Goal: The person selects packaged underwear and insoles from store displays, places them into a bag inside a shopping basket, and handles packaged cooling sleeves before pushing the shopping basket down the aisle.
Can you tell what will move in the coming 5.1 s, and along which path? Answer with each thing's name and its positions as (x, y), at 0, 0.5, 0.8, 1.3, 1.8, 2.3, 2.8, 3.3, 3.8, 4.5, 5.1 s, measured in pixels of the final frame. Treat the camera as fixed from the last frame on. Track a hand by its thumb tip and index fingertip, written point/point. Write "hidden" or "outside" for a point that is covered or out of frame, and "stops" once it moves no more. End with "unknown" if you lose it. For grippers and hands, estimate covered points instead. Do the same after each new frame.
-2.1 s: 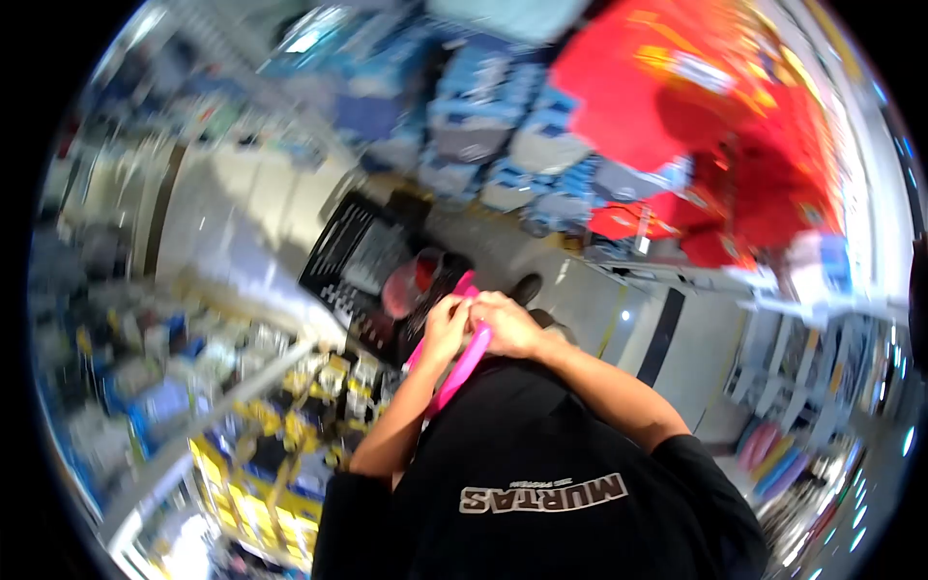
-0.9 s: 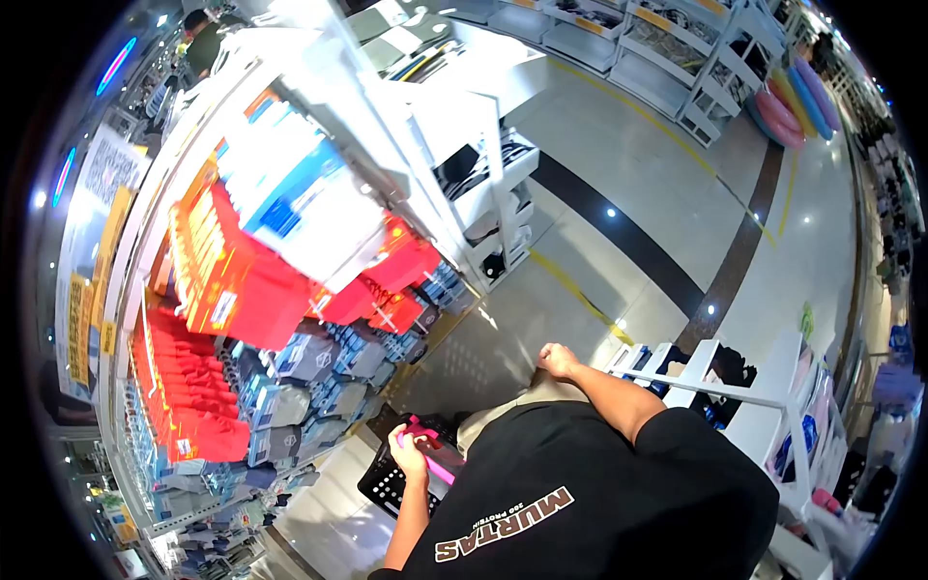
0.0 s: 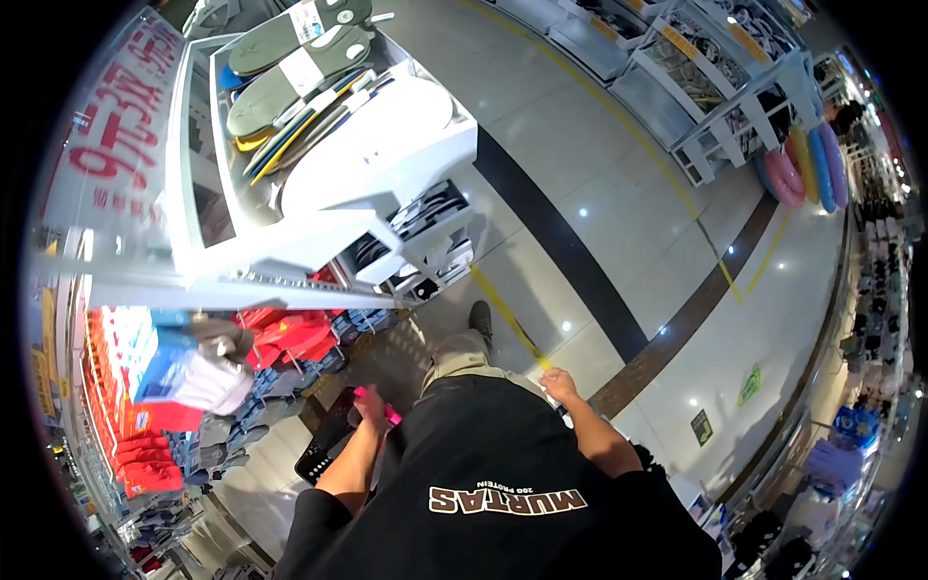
black shopping basket with pink handle: (336, 439) (369, 425) (399, 404) (472, 359) (508, 310) (534, 269) (555, 218) (595, 194) (608, 203) (602, 244) (618, 237)
translucent white plastic bag: (357, 441) (357, 441) (357, 441) (357, 441) (357, 441) (357, 441) (357, 441) (357, 441) (357, 441) (548, 269) (549, 271)
left hand: (372, 384)/(379, 392) (441, 360)/(427, 362) (491, 326)/(474, 340) (569, 258)/(551, 265) (584, 179)/(556, 195) (592, 139)/(570, 157) (631, 129)/(634, 138) (664, 125)/(666, 132) (688, 156)/(694, 160) (695, 177)/(705, 179) (694, 178)/(702, 184)
right hand: (540, 379)/(544, 377) (579, 293)/(581, 292) (615, 241)/(616, 241) (659, 180)/(658, 179) (670, 142)/(669, 143) (620, 83)/(618, 85) (559, 52)/(556, 53) (554, 80)/(551, 82) (568, 154)/(564, 157) (538, 258)/(524, 270) (543, 266)/(537, 273)

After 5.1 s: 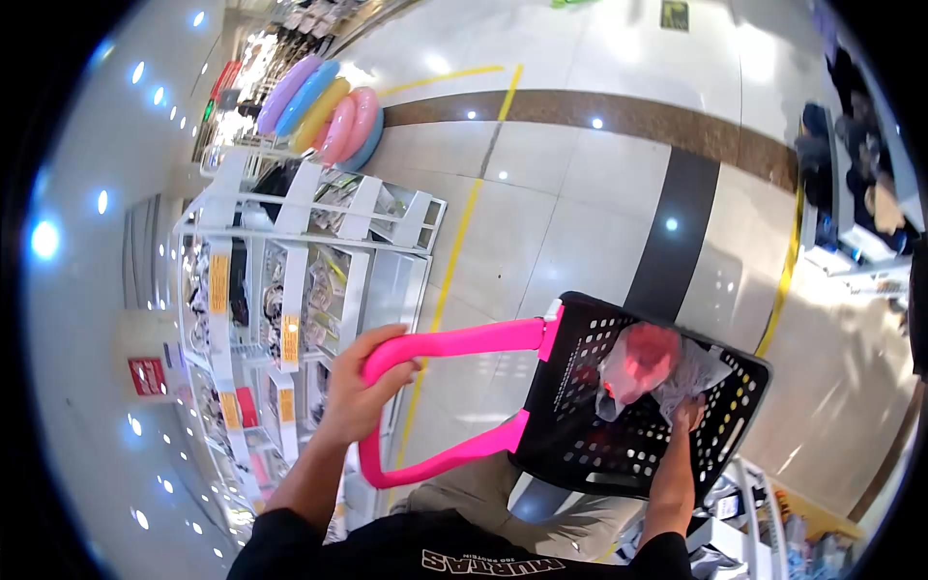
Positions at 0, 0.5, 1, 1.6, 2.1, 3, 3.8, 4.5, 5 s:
black shopping basket with pink handle: (638, 399) (618, 419) (605, 425) (643, 426) (684, 428) (727, 401) stops
translucent white plastic bag: (693, 377) (709, 425) (652, 471) outside hidden outside outside outside outside
left hand: (408, 370)/(406, 332) (382, 386)/(383, 342) (399, 381)/(401, 347) (432, 459)/(433, 438) (451, 575)/(444, 534) unknown
right hand: (692, 394)/(702, 392) (720, 447)/(734, 443) (678, 533)/(674, 532) outside unknown

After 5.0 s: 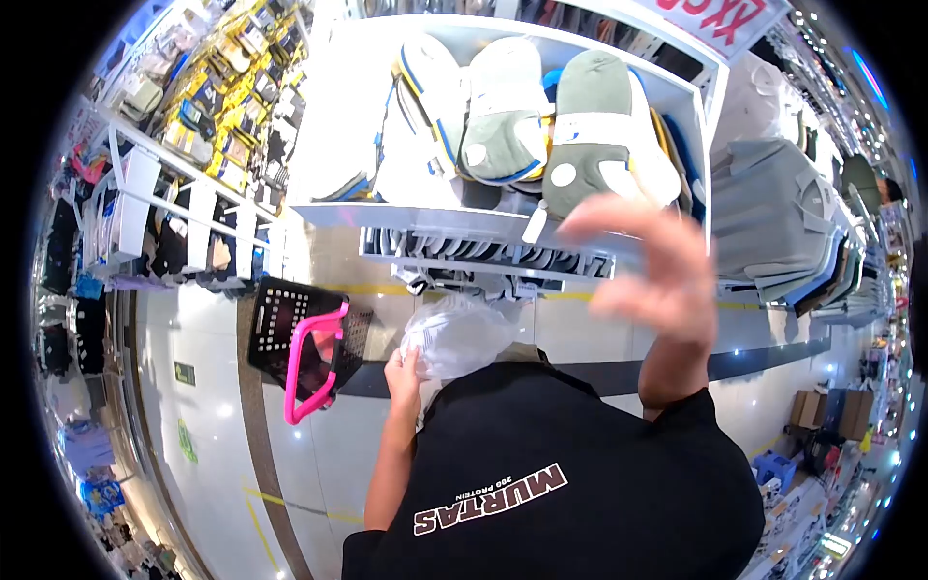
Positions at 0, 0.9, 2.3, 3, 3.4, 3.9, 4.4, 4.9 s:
translucent white plastic bag: (457, 336) (453, 337) (449, 339) (444, 344) (443, 343) (440, 348) (433, 339) (392, 343)
gray-green insole pack: (590, 133) (555, 115) (554, 129) (503, 118) (489, 113) (579, 53) (595, 104) (552, 87)
left hand: (413, 346)/(419, 351) (418, 345)/(422, 344) (414, 348)/(418, 347) (413, 355)/(418, 355) (412, 354)/(416, 352) (406, 360)/(411, 360) (401, 347)/(407, 348) (363, 348)/(370, 350)
right hand: (587, 298)/(585, 221) (568, 165)/(619, 104) (618, 115)/(636, 85) (496, 157)/(542, 77) (466, 162)/(502, 73) (566, 83)/(592, 25) (606, 125)/(647, 101) (556, 145)/(602, 91)

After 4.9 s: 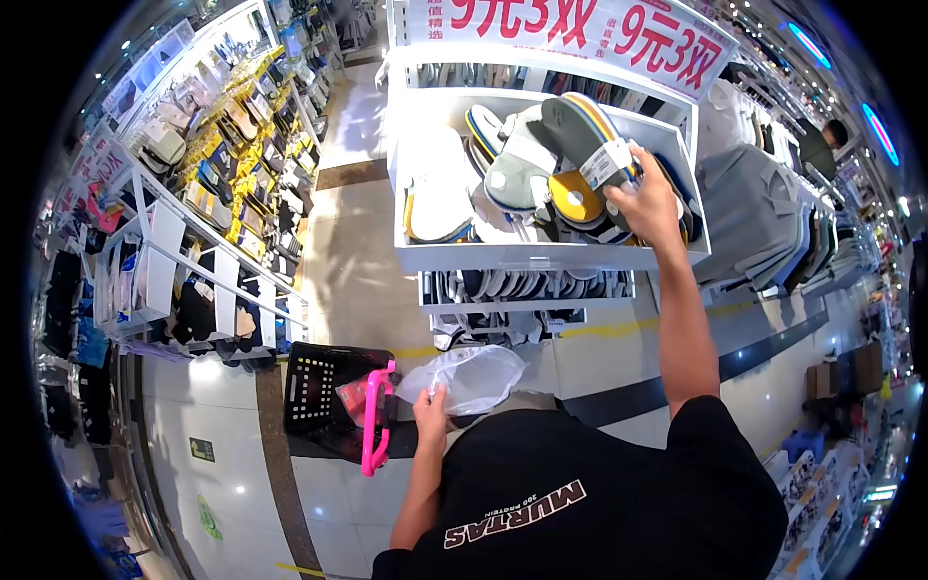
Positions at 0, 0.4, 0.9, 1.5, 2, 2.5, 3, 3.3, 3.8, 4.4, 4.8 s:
translucent white plastic bag: (467, 378) (459, 378) (400, 378) (444, 399) (444, 408) (442, 409) (441, 417) (435, 418) (440, 422) (438, 417) (420, 403)
gray-green insole pack: (594, 148) (559, 274) (476, 379) (462, 384) (460, 412) (453, 408) (453, 414) (449, 418) (453, 422) (450, 416) hidden
gray-green insole pack: (525, 159) (525, 159) (525, 159) (525, 159) (525, 159) (511, 158) (529, 133) (564, 159) (542, 162) (605, 238) (509, 423)
left hand: (441, 387)/(446, 389) (427, 377)/(433, 375) (441, 401)/(446, 399) (417, 389)/(425, 379) (441, 392)/(450, 395) (429, 396)/(439, 396) (430, 400)/(438, 402) (428, 406)/(436, 407) (432, 410)/(439, 412) (426, 405)/(436, 405) (441, 397)/(448, 400)
right hand: (612, 190)/(635, 149) (588, 324)/(584, 258) (481, 385)/(483, 360) (468, 386)/(460, 368) (526, 224)/(535, 207) (488, 175)/(506, 135) (542, 149)/(540, 144) (570, 174)/(598, 172) (547, 197)/(581, 151) (600, 303)/(597, 254) (532, 438)/(519, 405)

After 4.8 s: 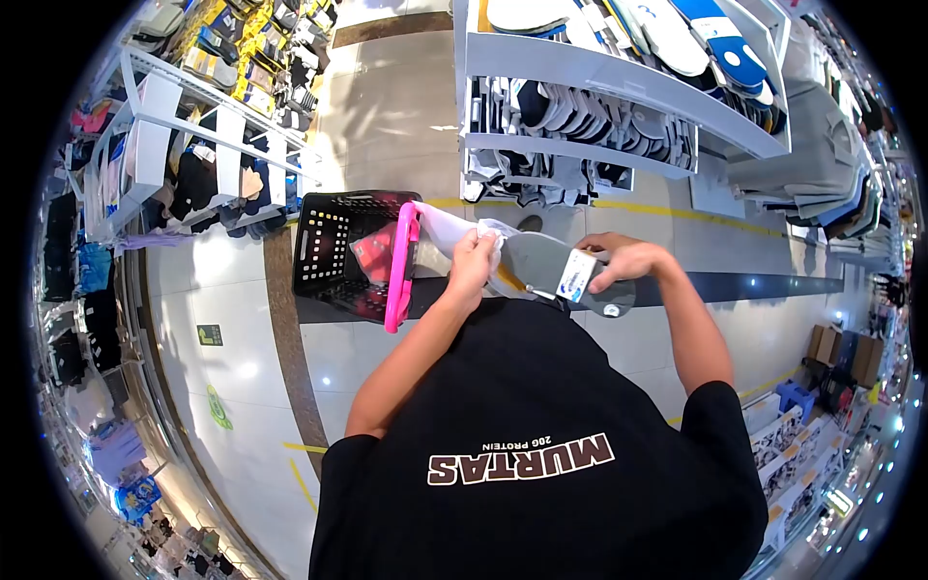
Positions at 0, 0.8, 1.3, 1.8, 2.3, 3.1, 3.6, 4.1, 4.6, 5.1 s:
translucent white plastic bag: (464, 239) (490, 242) (496, 250) (506, 257) (501, 255) (495, 245) (476, 257) (467, 243) (514, 242) (542, 240)
gray-green insole pack: (566, 273) (503, 251) (503, 245) (509, 251) (504, 252) (492, 244) hidden hidden hidden hidden
blue insole pack: (721, 41) (721, 41) (721, 41) (715, 31) (695, 16) (603, 189) (545, 230) (533, 245) (513, 260) (527, 253)
left hand: (491, 232)/(499, 237) (474, 223)/(487, 222) (477, 230)/(480, 249) (475, 234)/(476, 256) (472, 238)/(474, 256) (468, 231)/(475, 245) (472, 234)/(479, 247) (510, 233)/(516, 241) (515, 238)/(517, 250) (516, 254)/(508, 272)
right hand: (597, 292)/(580, 252) (501, 263)/(510, 236) (517, 259)/(521, 233) (747, 45)/(758, 65) (712, 53)/(729, 31) (657, 205)/(658, 174) (586, 236)/(586, 212) (531, 246)/(525, 225) (509, 255)/(510, 244) (534, 262)/(532, 236)

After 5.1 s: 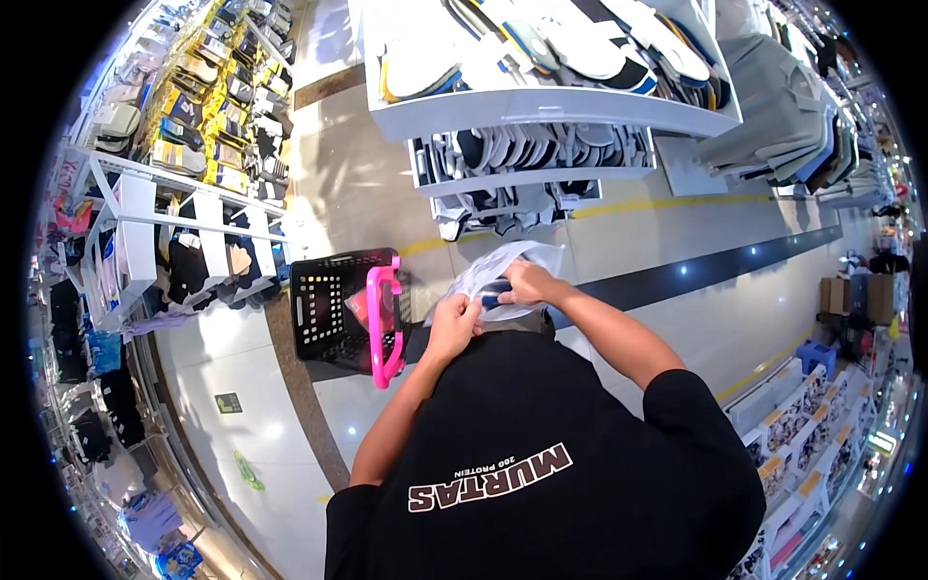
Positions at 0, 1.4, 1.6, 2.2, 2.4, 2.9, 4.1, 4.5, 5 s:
translucent white plastic bag: (505, 278) (464, 283) (463, 284) (474, 280) (471, 282) (465, 282) (443, 302) (428, 301) (462, 286)
blue insole pack: (494, 293) (463, 299) (462, 299) (471, 295) (470, 298) (463, 297) hidden hidden hidden
light gray insole pack: (580, 36) (551, 32) (577, 33) (520, 11) (513, 16) (530, 19) (473, 292) (471, 285) hidden
left hand: (479, 300)/(475, 317) (448, 307)/(449, 324) (447, 308)/(448, 323) (451, 304)/(453, 319) (449, 307)/(453, 322) (445, 301)/(450, 315) (449, 291)/(453, 309) (469, 283)/(471, 302) (498, 256)/(494, 278)
right hand: (503, 300)/(497, 275) (561, 60)/(575, 35) (602, 44)/(603, 33) (545, 22)/(544, 25) (519, 30)/(534, 24) (524, 21)/(528, 12) (482, 313)/(462, 283) (474, 298)/(466, 291) (493, 268)/(494, 271)

